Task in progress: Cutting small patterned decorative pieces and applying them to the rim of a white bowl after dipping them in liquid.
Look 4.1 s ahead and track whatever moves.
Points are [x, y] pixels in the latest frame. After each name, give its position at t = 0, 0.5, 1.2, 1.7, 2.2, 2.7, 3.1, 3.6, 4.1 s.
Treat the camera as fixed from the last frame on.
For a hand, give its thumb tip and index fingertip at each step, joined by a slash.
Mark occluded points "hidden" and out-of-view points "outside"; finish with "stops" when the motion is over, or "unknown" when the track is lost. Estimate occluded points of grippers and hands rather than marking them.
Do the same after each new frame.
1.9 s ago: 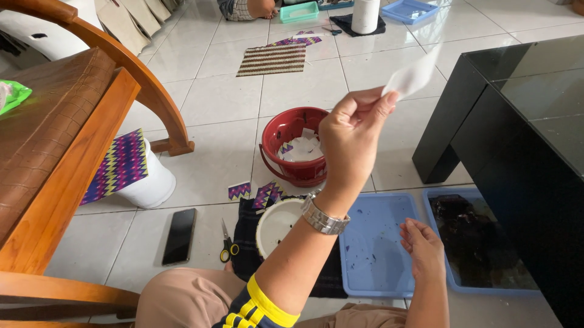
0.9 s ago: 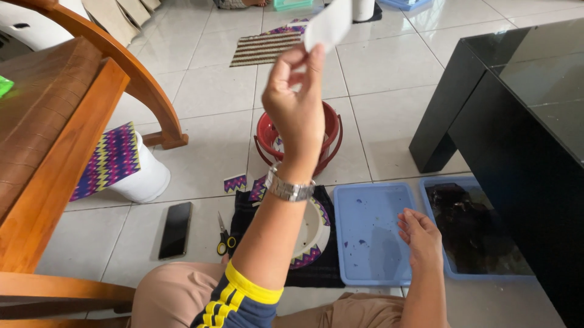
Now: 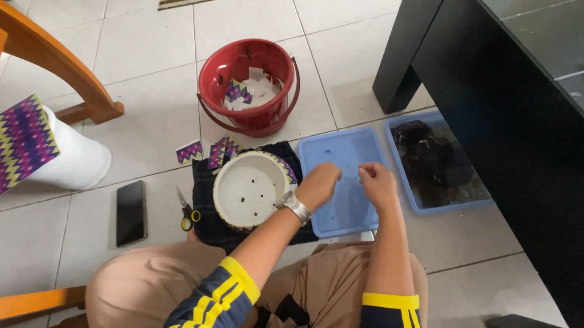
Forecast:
left hand: [329, 180]/[335, 178] [333, 219]/[331, 217] [331, 150]/[331, 149] [359, 176]/[362, 173] [338, 127]/[344, 133] [259, 21]/[258, 31] [258, 83]/[256, 88] [365, 189]/[355, 166] [362, 209]/[359, 190]
right hand: [362, 171]/[361, 169] [361, 171]/[359, 169] [374, 175]/[369, 173] [363, 176]/[360, 170] [370, 163]/[366, 156] [376, 161]/[371, 158] [375, 165]/[372, 163] [371, 172]/[369, 171] [349, 181]/[357, 186]

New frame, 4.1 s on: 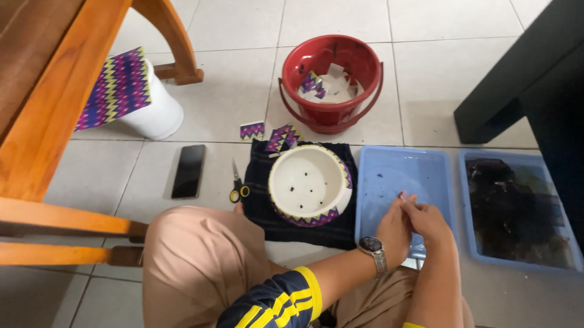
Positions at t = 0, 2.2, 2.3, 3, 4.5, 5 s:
small purple zigzag decal piece: [278, 138] [278, 138] [278, 138] [278, 138] [410, 214] [408, 213]
left hand: [412, 233]/[412, 213] [405, 278]/[419, 251] [393, 265]/[405, 239] [246, 160]/[247, 165] [313, 215]/[314, 179] [239, 136]/[226, 131]
right hand: [405, 200]/[410, 208] [480, 180]/[467, 187] [458, 184]/[452, 186] [401, 201]/[406, 205] [409, 212]/[419, 202] [388, 214]/[410, 200]

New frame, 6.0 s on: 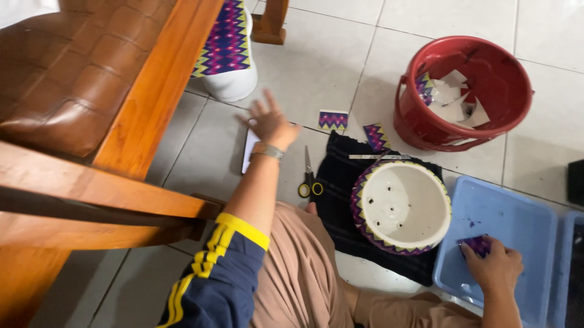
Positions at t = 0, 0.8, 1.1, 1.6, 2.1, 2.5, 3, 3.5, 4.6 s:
small purple zigzag decal piece: [476, 246] [479, 246] [478, 248] [477, 247] [475, 247] [472, 247] [459, 241] [455, 227] [453, 224]
left hand: [303, 130]/[265, 93] [423, 209]/[429, 171] [426, 217]/[432, 182] [426, 217]/[432, 182] [423, 218]/[432, 183] [431, 220]/[445, 191] [466, 270]/[472, 266] [478, 248]/[476, 246] [482, 242]/[478, 244]
right hand: [465, 244]/[487, 238] [468, 242]/[489, 234] [469, 245]/[493, 245] [470, 244]/[496, 242] [478, 249]/[493, 244] [473, 250]/[489, 244] [475, 247]/[476, 243] [491, 245]/[483, 243] [491, 244]/[480, 243]

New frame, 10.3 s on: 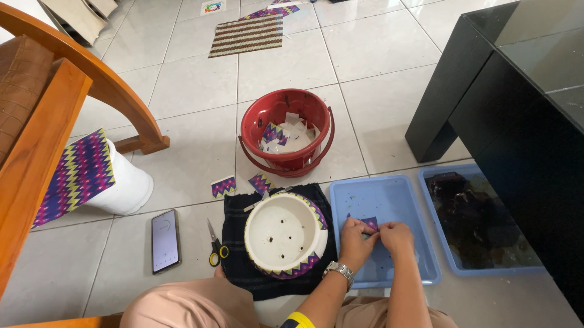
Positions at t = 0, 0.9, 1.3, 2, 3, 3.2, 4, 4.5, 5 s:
small purple zigzag decal piece: [367, 225] [368, 225] [367, 225] [368, 226] [363, 216] [363, 217] [357, 217] stops

